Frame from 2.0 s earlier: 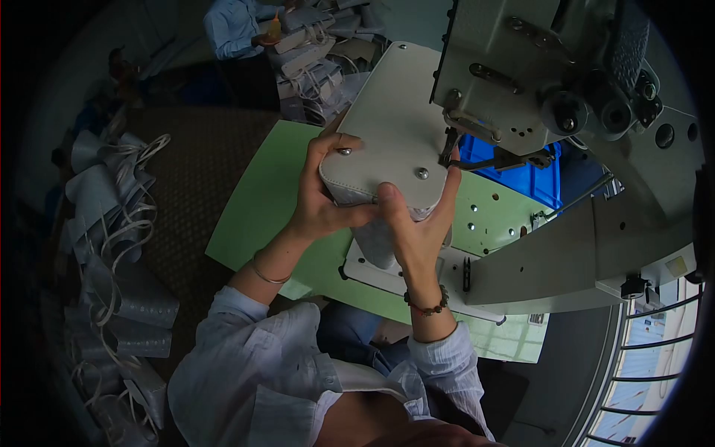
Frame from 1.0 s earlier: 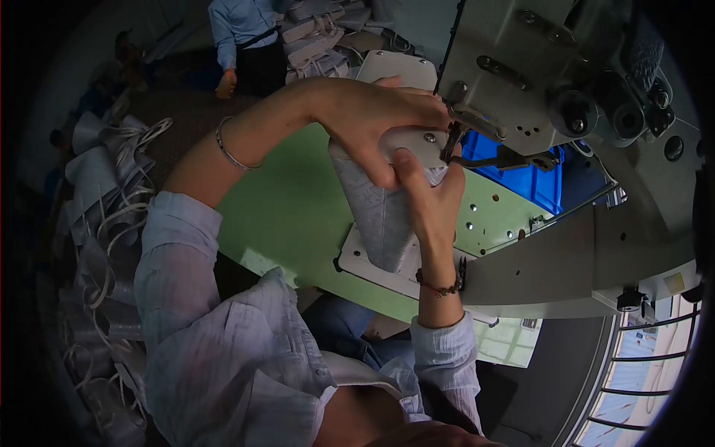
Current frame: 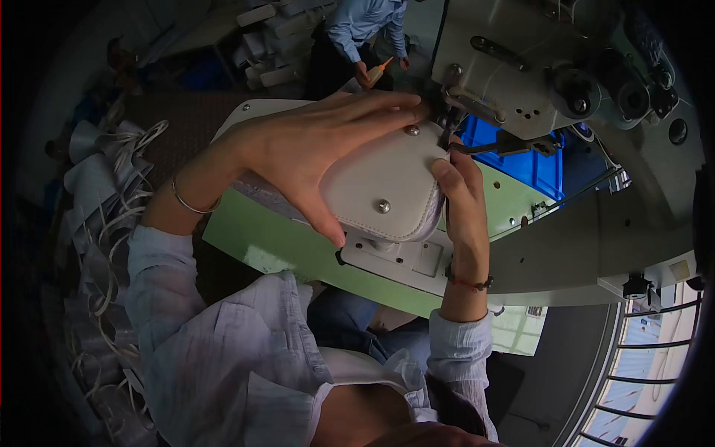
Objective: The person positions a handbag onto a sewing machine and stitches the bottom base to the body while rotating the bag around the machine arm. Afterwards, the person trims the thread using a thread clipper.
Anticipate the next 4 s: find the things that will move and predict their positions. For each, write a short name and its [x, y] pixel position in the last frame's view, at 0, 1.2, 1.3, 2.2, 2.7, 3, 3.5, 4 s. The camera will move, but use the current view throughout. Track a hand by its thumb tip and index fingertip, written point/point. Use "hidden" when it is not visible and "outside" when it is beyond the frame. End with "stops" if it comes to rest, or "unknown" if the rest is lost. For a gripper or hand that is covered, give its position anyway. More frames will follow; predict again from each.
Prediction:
white patterned handbag with studded base: [341, 173] [334, 156] stops
left hand: [340, 227]/[416, 120] [343, 196]/[415, 145] [343, 199]/[412, 143] [345, 189]/[411, 139] [343, 191]/[412, 141] [339, 196]/[412, 141] [344, 181]/[405, 134] [345, 178]/[411, 133]
right hand: [426, 171]/[418, 140] [395, 229]/[447, 174] [395, 229]/[446, 174] [397, 224]/[449, 168] [455, 203]/[472, 156] [459, 216]/[472, 176] [455, 240]/[459, 216] [529, 280]/[530, 258]

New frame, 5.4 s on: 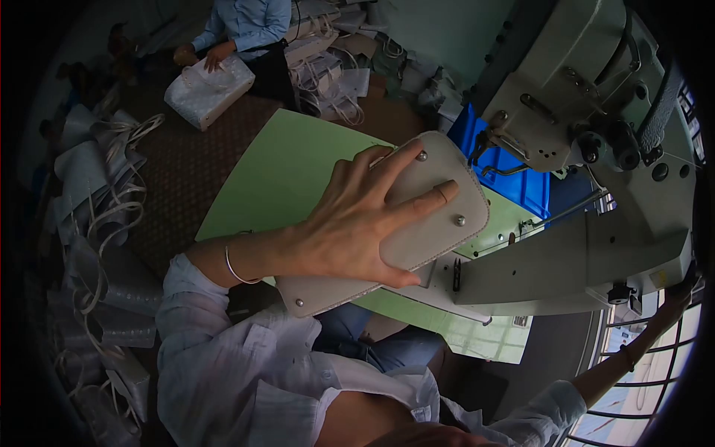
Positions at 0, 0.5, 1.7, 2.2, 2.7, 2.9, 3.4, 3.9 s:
white patterned handbag with studded base: [385, 223] [405, 237] [384, 247] [368, 243] [384, 221] [396, 208] [377, 232] [377, 228]
small black thread clipper: [456, 275] hidden hidden hidden hidden hidden [424, 329] [420, 322]
left hand: [402, 271]/[447, 198] [403, 287]/[440, 208] [317, 341]/[219, 280] [306, 342]/[204, 263] [308, 316]/[274, 238] [335, 298]/[321, 207] [442, 242]/[445, 130] [436, 239]/[447, 139]
right hand: [676, 288]/[683, 285] [672, 288]/[684, 291] [451, 280]/[458, 275] [430, 290]/[437, 284] [445, 286]/[446, 274] [442, 289]/[442, 281] [439, 303]/[439, 295] [432, 297]/[433, 288]

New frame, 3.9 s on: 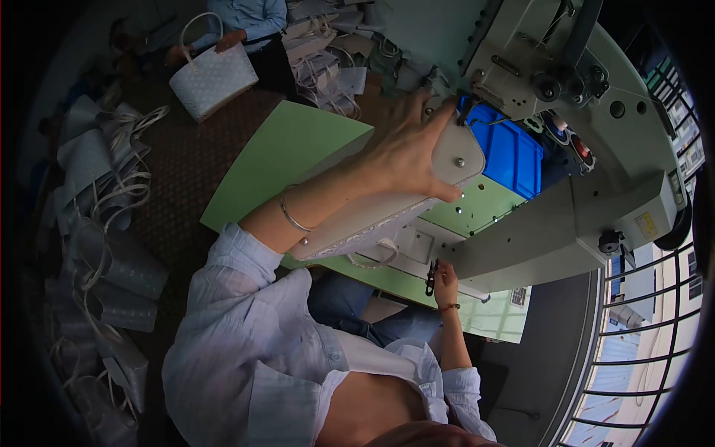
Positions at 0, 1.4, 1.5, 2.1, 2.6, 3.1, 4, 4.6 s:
white patterned handbag with studded base: [385, 196] [234, 233] [236, 220] [222, 130] [218, 126] stops
white patterned handbag with studded base: [123, 263] [123, 263] [123, 263] [123, 263] [121, 261] [173, 248] [278, 230] [266, 192]
small black thread clipper: [431, 277] [330, 151] [379, 157] [449, 208] [436, 245] [434, 246] [438, 252] [438, 252]
left hand: [445, 186]/[450, 101] [196, 317]/[142, 197] [181, 292]/[141, 175] [159, 142]/[140, 140] [117, 261]/[107, 264] [161, 203]/[154, 207] [239, 197]/[241, 151] [195, 268]/[186, 203]
right hand: [436, 271]/[436, 262] [327, 167]/[327, 141] [375, 162]/[380, 143] [438, 214]/[440, 199] [433, 253]/[438, 239] [413, 263]/[415, 250] [318, 282]/[323, 265] [352, 159]/[331, 164]

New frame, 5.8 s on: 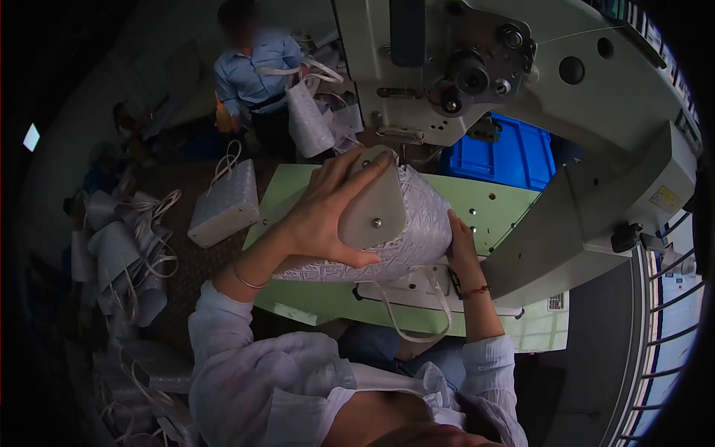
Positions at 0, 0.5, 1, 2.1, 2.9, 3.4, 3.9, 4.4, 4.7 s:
white patterned handbag with studded base: [374, 221] [378, 215] [362, 219] [335, 200] [319, 188] [317, 188] [320, 182] [325, 180] [328, 180]
left hand: [366, 258]/[380, 159] [359, 252]/[385, 162] [371, 254]/[378, 156] [340, 218]/[394, 148] [339, 216]/[385, 164] [336, 214]/[384, 165] [337, 217]/[386, 165] [342, 204]/[386, 157] [344, 197]/[388, 150]
right hand: [451, 211]/[439, 213] [420, 172]/[413, 163] [414, 196]/[420, 195] [425, 143]/[419, 136] [427, 155]/[420, 147] [419, 176]/[420, 152] [390, 216]/[416, 177] [392, 201]/[412, 165] [386, 191]/[411, 154]

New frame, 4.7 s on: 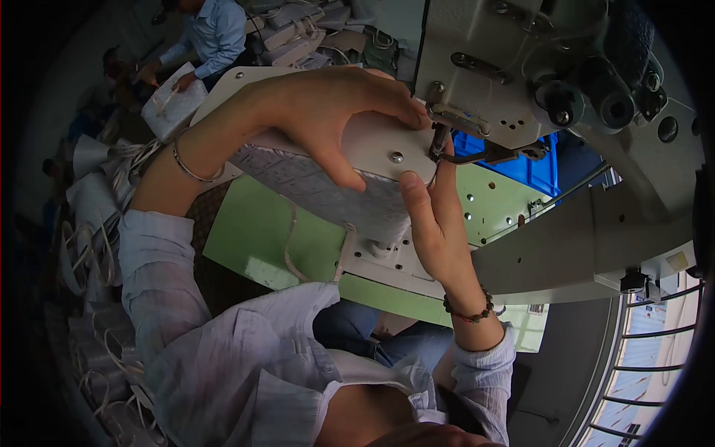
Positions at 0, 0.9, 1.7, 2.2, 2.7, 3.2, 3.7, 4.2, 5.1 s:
white patterned handbag with studded base: [330, 151] [341, 160] [336, 164] [334, 176] [316, 200] [329, 272] [328, 286] [323, 276] [329, 243]
left hand: [348, 177]/[412, 127] [353, 169]/[420, 120] [349, 172]/[414, 121] [356, 180]/[414, 122] [365, 190]/[384, 108] [365, 222]/[352, 127] [273, 399]/[274, 293] [284, 407]/[260, 313] [307, 378]/[267, 290]
right hand: [405, 179]/[437, 135] [393, 162]/[428, 123] [392, 162]/[420, 128] [397, 155]/[414, 124] [403, 155]/[401, 120] [403, 191]/[413, 140] [438, 212]/[442, 157] [444, 216]/[439, 159] [455, 214]/[434, 159]

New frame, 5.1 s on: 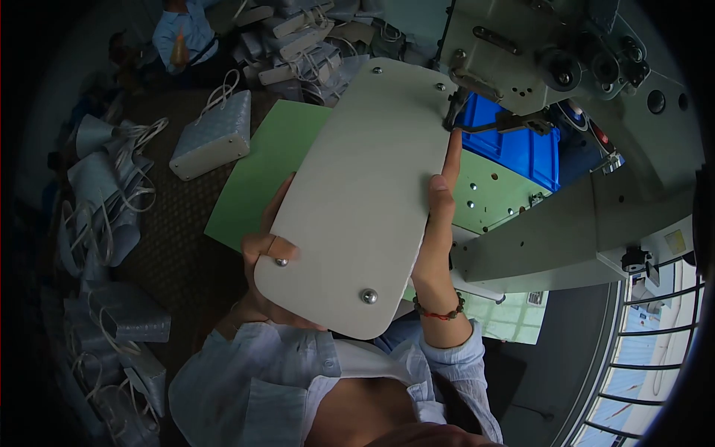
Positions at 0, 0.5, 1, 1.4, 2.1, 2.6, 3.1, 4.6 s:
white patterned handbag with studded base: [360, 196] [368, 173] [375, 156] [380, 148] [390, 130] [394, 116] [396, 124] [375, 132]
left hand: [330, 336]/[296, 239] [339, 299]/[309, 214] [352, 265]/[314, 181] [362, 240]/[330, 157] [376, 194]/[351, 122] [389, 163]/[366, 99] [383, 142]/[439, 87] [408, 180]/[438, 111]
right hand: [476, 176]/[453, 133] [478, 176]/[448, 137] [474, 191]/[446, 138] [402, 207]/[454, 139] [392, 160]/[450, 124] [389, 134]/[450, 103] [396, 127]/[448, 101] [415, 139]/[414, 106]

